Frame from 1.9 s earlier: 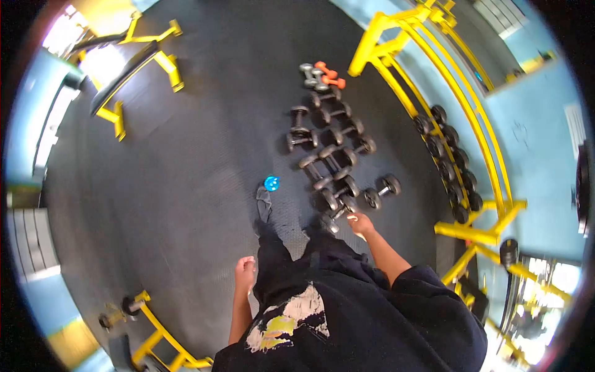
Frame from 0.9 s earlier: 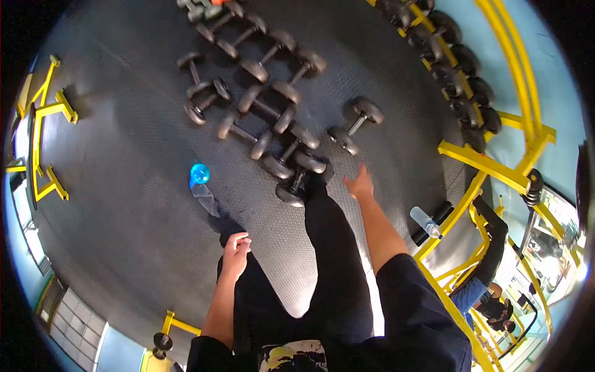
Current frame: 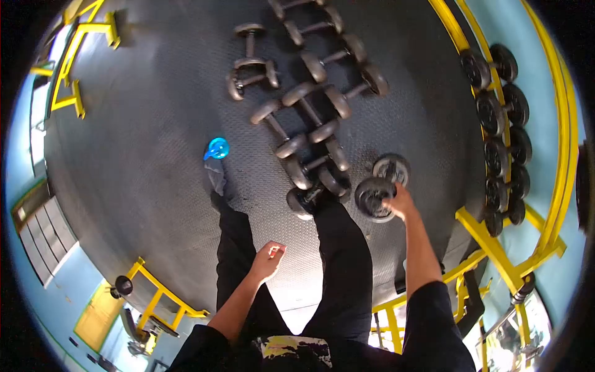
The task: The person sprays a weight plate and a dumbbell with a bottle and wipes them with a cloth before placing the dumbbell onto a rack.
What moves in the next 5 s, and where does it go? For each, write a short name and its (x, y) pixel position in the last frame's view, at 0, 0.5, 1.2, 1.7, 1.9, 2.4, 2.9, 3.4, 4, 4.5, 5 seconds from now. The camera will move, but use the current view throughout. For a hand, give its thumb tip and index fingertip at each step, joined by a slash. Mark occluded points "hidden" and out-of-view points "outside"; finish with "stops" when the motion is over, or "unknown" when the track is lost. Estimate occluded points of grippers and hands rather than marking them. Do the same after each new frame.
large black dumbbell: (381, 189) (267, 241) (241, 190) (235, 190) (236, 190) (236, 189) (242, 184) stops
blue spray bottle: (218, 149) (218, 149) (218, 149) (218, 149) (218, 149) (218, 149) (218, 149) (218, 149) (206, 170) (185, 189) (192, 189)
gray and blue cloth: (216, 176) (216, 176) (216, 176) (216, 176) (216, 176) (216, 176) (216, 176) (216, 176) (214, 191) (221, 219) (227, 220)
left hand: (283, 250)/(282, 249) (234, 232)/(241, 228) (220, 174)/(229, 182) (218, 170)/(224, 177) (220, 170)/(223, 174) (218, 170)/(221, 174) (222, 166)/(233, 168) (213, 156)/(209, 135) (205, 177)/(213, 168) (192, 204)/(196, 197) (199, 202)/(205, 197)
right hand: (385, 201)/(392, 186) (265, 257)/(276, 238) (251, 171)/(259, 180) (248, 172)/(252, 181) (247, 172)/(252, 181) (248, 174)/(255, 183) (245, 182)/(255, 185) (195, 193)/(196, 198) (207, 189)/(213, 186) (225, 222)/(234, 220) (232, 225)/(236, 222)

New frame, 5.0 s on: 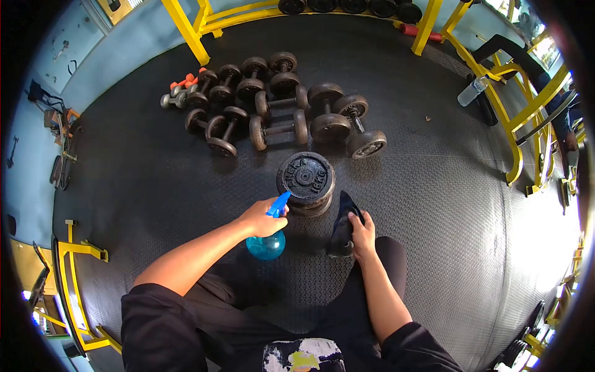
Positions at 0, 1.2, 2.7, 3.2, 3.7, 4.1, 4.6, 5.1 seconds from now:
blue spray bottle: (268, 236) (259, 221) stops
gray and blue cloth: (343, 228) hidden (302, 170) (323, 162) (303, 181) (338, 163) (293, 145) (310, 169)
left hand: (284, 219)/(285, 211) (244, 184)/(245, 178) (215, 171)/(220, 154) (222, 164)/(229, 148) (223, 167)/(230, 150) (262, 197)/(267, 181) (305, 222)/(304, 201) (305, 218)/(306, 200)
right hand: (351, 214)/(351, 214) (329, 180)/(330, 166) (278, 200)/(279, 168) (315, 188)/(313, 164) (304, 226)/(284, 209) (360, 167)/(356, 156) (297, 164)/(283, 153) (284, 163)/(293, 165)

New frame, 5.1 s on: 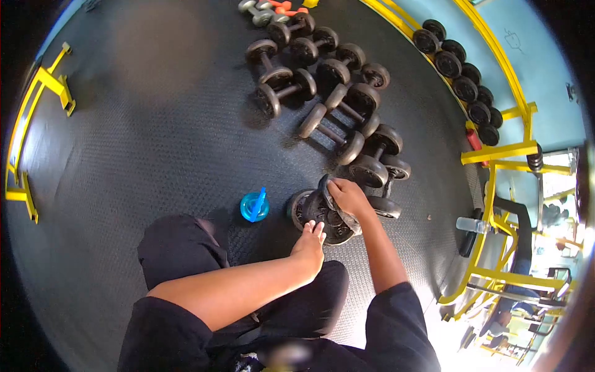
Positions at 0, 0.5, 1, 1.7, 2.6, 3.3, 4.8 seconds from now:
large black dumbbell: (322, 215) (322, 215) (322, 215) (322, 215) (322, 199) (278, 161) (319, 218)
gray and blue cloth: (340, 206) (330, 239) (345, 197) (341, 214) (348, 217) (347, 237) (342, 237)
left hand: (314, 254)/(323, 235) (305, 260)/(318, 232) (292, 276)/(304, 256) (291, 280)/(299, 264) (314, 233)/(339, 205) (264, 157)/(257, 131) (332, 211)/(336, 203)
right hand: (328, 186)/(329, 190) (337, 237)/(340, 231) (296, 196)/(306, 191) (334, 247)/(347, 220) (334, 227)/(340, 214) (346, 244)/(354, 235) (343, 239)/(345, 234)

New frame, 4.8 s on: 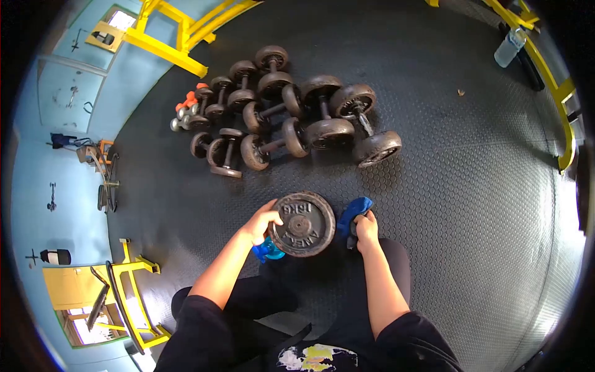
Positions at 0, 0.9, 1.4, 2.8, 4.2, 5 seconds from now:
large black dumbbell: (301, 224) (269, 234) stops
blue spray bottle: (268, 250) (268, 250) (269, 251) (252, 268) (249, 234) (249, 234)
gray and blue cloth: (352, 218) (341, 235) (352, 254) (361, 270) (293, 225) (275, 217)
left hand: (279, 220)/(291, 206) (258, 266)/(234, 234) (264, 247)/(261, 230) (255, 278)/(248, 240) (249, 221)/(245, 211) (239, 222)/(250, 215)
right hand: (356, 219)/(354, 212) (371, 222)/(343, 215) (389, 246)/(361, 229) (409, 287)/(373, 259) (269, 263)/(283, 240) (256, 245)/(260, 225)

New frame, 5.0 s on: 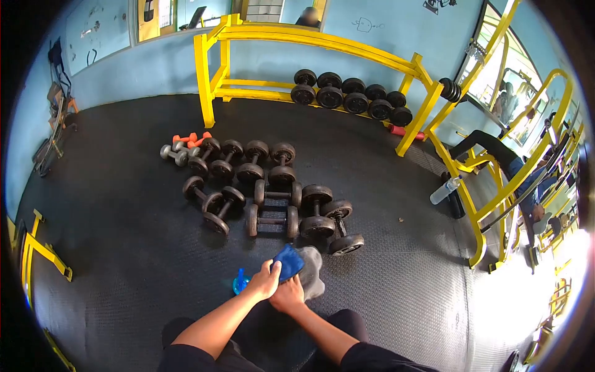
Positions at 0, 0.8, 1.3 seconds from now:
gray and blue cloth: (297, 267) (309, 262) (267, 251)
left hand: (277, 262)/(269, 264) (292, 260)/(281, 253) (286, 264)/(271, 251)
right hand: (268, 289)/(272, 274) (264, 257)/(275, 256) (279, 256)/(281, 257)

